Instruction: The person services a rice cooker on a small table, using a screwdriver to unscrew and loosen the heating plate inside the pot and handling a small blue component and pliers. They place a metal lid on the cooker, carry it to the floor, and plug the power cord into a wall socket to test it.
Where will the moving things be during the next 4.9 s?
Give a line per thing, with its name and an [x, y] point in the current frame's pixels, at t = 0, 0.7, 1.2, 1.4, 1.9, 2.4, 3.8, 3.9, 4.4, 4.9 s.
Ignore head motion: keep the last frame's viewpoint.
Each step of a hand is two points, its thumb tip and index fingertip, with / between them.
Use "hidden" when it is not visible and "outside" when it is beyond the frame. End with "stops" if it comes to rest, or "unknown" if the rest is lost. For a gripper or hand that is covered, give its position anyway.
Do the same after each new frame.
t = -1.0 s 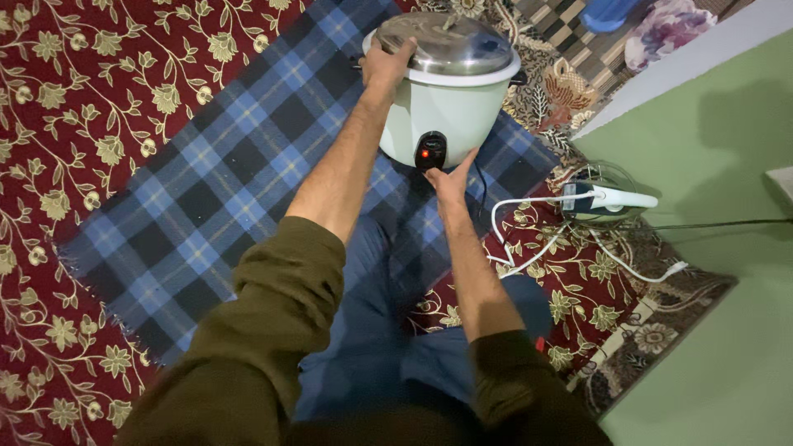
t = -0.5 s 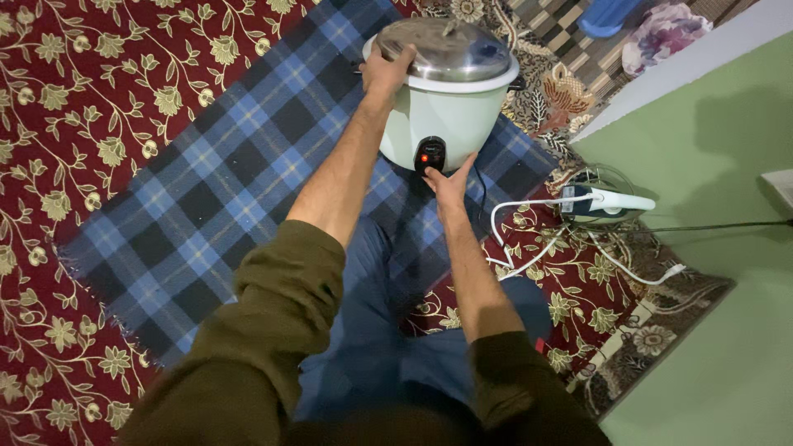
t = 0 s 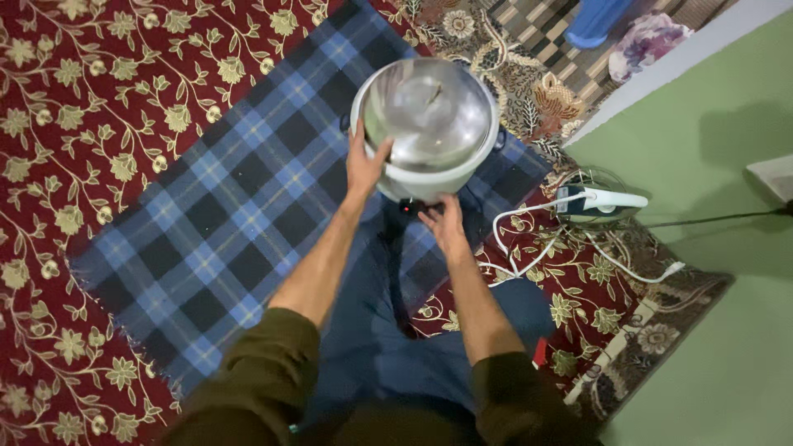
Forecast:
pale green rice cooker with metal lid: [424, 130] [424, 153] stops
black power plug with cord: [788, 208] [788, 208] [788, 208] [788, 208] [788, 208] [791, 213] [751, 250] [749, 253] [579, 190] [354, 175]
left hand: [394, 137]/[360, 110] [402, 166]/[387, 129] [442, 199]/[442, 162] [449, 209]/[452, 170] [445, 214]/[447, 174] [526, 219]/[536, 195] [784, 245]/[783, 229] [770, 245]/[784, 225] [579, 210]/[577, 216] [377, 174]/[387, 183]
right hand: [440, 185]/[439, 178] [443, 167]/[465, 137] [504, 184]/[529, 159] [656, 199]/[650, 196] outside/[758, 199] [784, 212]/[780, 218] outside/[763, 259] [758, 238]/[772, 259] [581, 236]/[611, 216] [436, 219]/[433, 205]

